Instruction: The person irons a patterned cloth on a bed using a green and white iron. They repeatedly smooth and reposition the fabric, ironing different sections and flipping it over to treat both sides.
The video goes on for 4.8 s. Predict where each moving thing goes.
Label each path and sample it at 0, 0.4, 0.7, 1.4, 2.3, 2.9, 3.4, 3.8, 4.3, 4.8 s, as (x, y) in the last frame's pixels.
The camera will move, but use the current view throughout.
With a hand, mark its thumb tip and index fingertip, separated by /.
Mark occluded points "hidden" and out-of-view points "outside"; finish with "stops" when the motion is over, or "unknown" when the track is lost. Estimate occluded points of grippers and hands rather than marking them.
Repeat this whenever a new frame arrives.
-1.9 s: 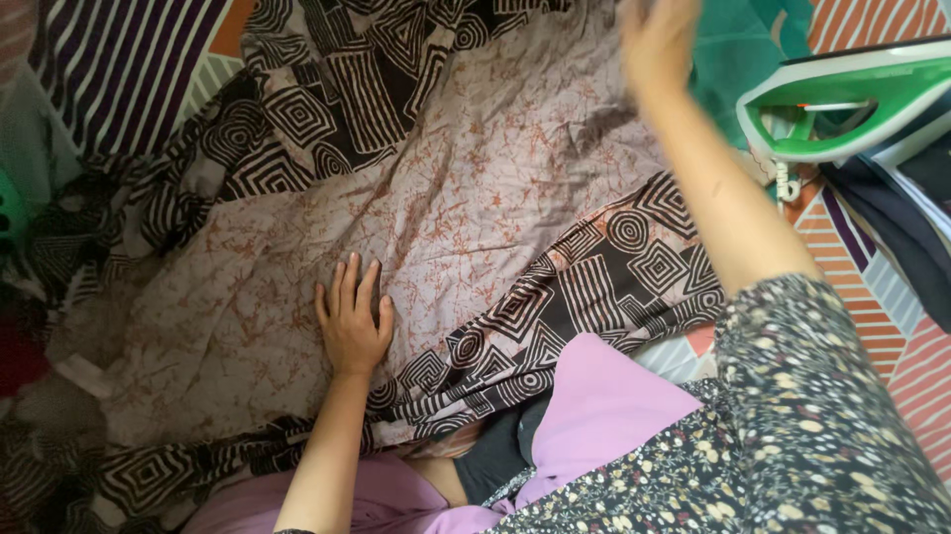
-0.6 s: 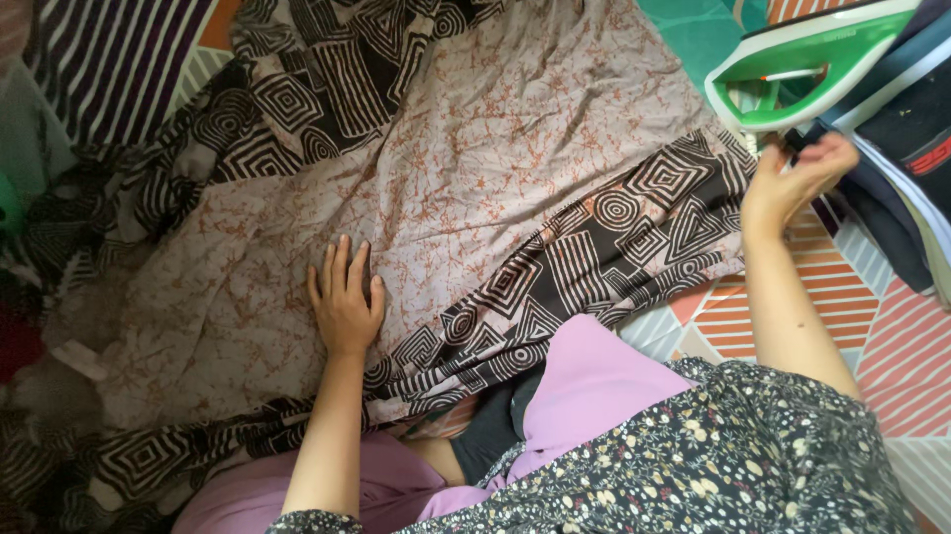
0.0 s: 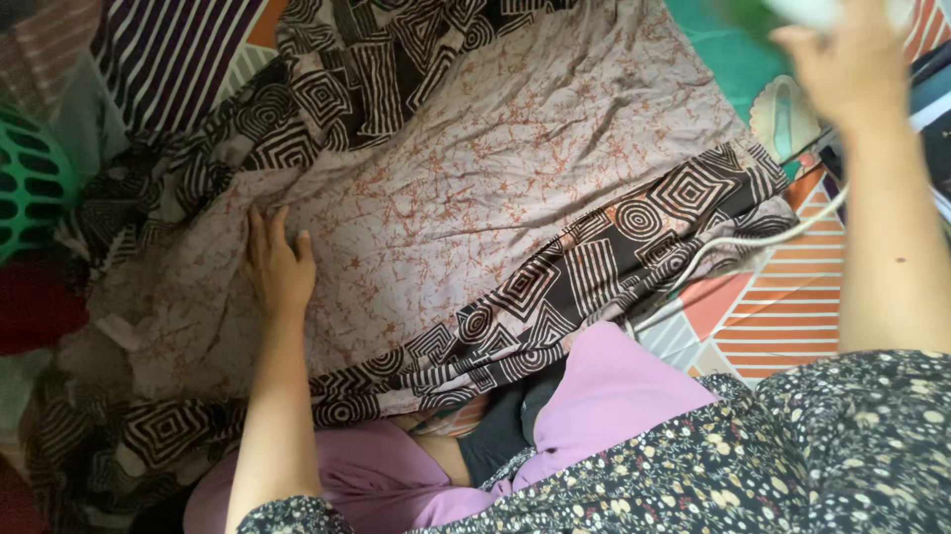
green and white iron: (810, 15) (554, 186) (672, 45) (655, 38) (671, 39) (482, 253) (616, 197) (436, 346) (441, 222) (491, 195)
left hand: (304, 232)/(281, 207) (273, 220)/(246, 201) (272, 220)/(244, 201) (267, 219)/(241, 200) (263, 219)/(238, 198) (320, 277)/(270, 242) (327, 389)/(259, 335) (304, 361)/(224, 335) (254, 353)/(201, 348) (223, 358)/(168, 347)
right hand: (791, 46)/outside (542, 199)/(552, 160) (664, 12)/outside outside outside (476, 286)/(481, 246) (600, 171)/(629, 149) (438, 342)/(439, 308) (422, 197)/(445, 163) (481, 179)/(501, 150)

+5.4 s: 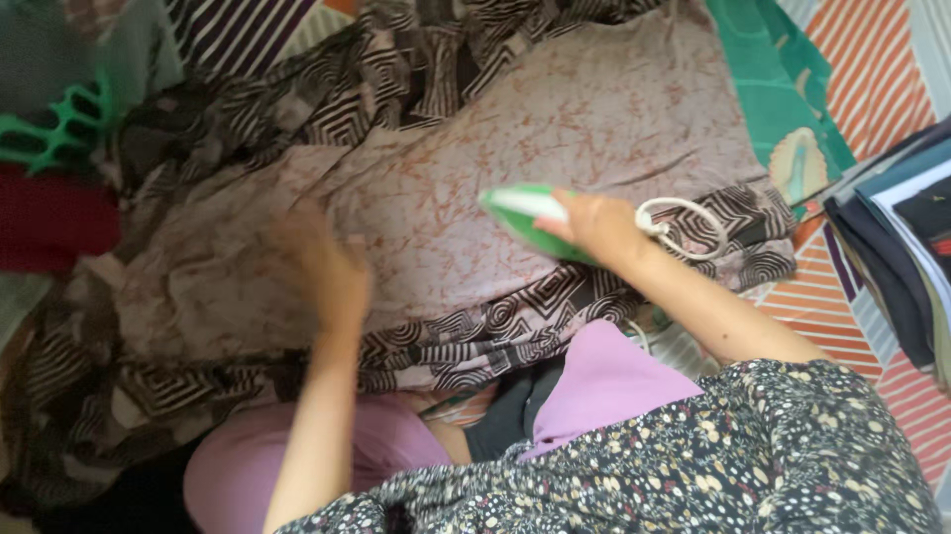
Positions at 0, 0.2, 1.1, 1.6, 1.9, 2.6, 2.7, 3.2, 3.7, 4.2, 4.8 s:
green and white iron: (553, 221) (587, 202) (746, 165) (821, 148) (875, 108) (818, 120) stops
black and mauve patterned cloth: (423, 215) (423, 215) (423, 215) (423, 215) (423, 215) (423, 215) (423, 215) (424, 212) (425, 217) (404, 206) (427, 251)
left hand: (359, 243)/(309, 206) (438, 230)/(405, 184) (436, 224)/(415, 183) (438, 227)/(417, 185) (435, 224)/(413, 182) (298, 131)/(274, 104) (263, 118)/(228, 89) (302, 186)/(302, 178) (325, 224)/(322, 187) (183, 250)/(186, 240) (161, 394)/(160, 370)
right hand: (544, 225)/(565, 197) (588, 204)/(613, 179) unknown

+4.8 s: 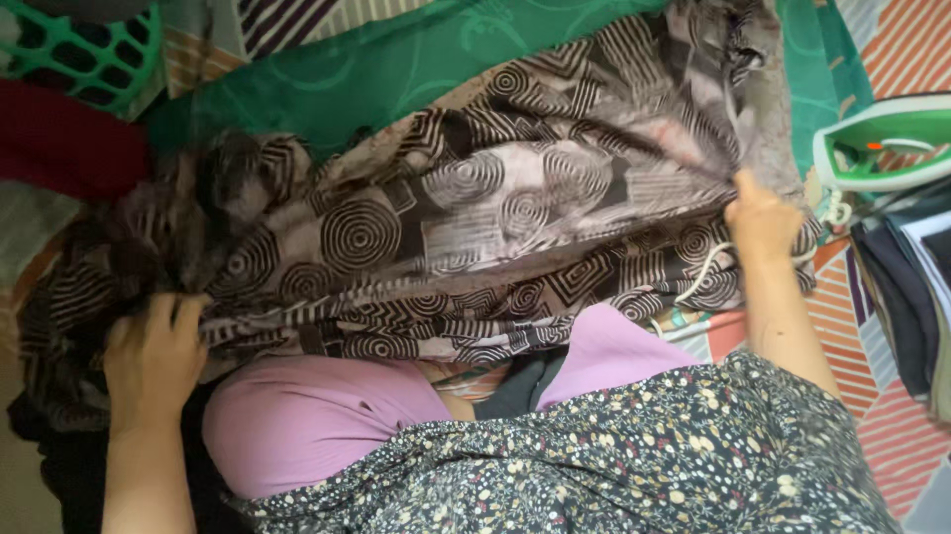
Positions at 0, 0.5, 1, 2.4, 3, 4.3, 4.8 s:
black and mauve patterned cloth: (453, 230) (432, 204) (433, 216) (474, 229) (474, 224) (470, 193) (463, 172)
left hand: (188, 326)/(191, 301) (92, 328)/(50, 307) (126, 420)/(65, 402) (115, 317)/(104, 311) (89, 343)/(99, 367) (112, 173)/(111, 169) (308, 203)/(287, 167)
right hand: (745, 193)/(750, 184) (843, 143)/(845, 134) (788, 199)/(788, 183) (800, 118)/(801, 115) (740, 100)/(770, 84) unknown

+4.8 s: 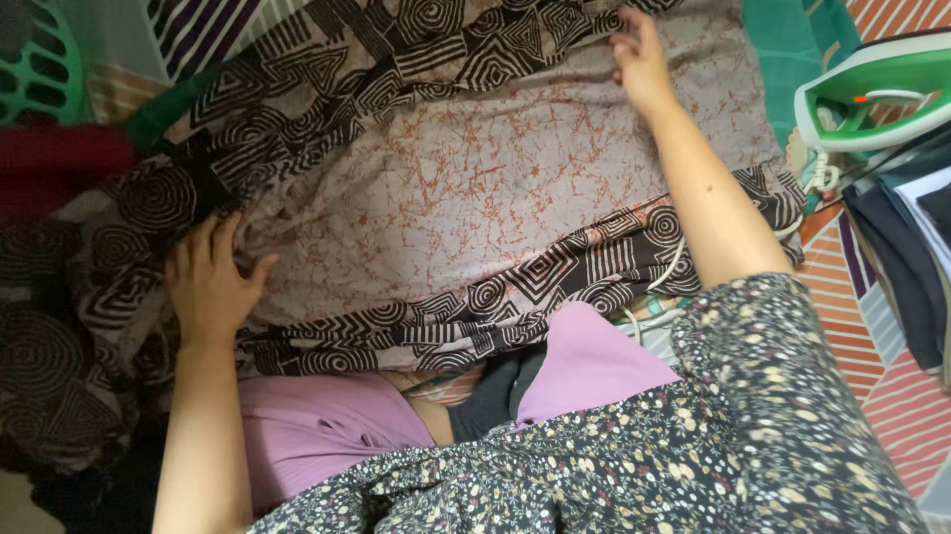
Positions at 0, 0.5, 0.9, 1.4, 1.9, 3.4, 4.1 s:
black and mauve patterned cloth: (423, 193) (423, 200) (401, 214) (415, 225) (370, 249) (364, 253) (411, 319)
left hand: (253, 251)/(223, 217) (214, 296)/(215, 266) (359, 402)/(332, 350) (285, 342)/(270, 323) (214, 385)/(177, 381) (66, 427)/(75, 387) outside
right hand: (620, 49)/(623, 20) (721, 41)/(737, 24) (695, 182)/(730, 154) (729, 286)/(735, 285) (622, 304)/(621, 292) (694, 228)/(670, 223) (810, 259)/(830, 244)

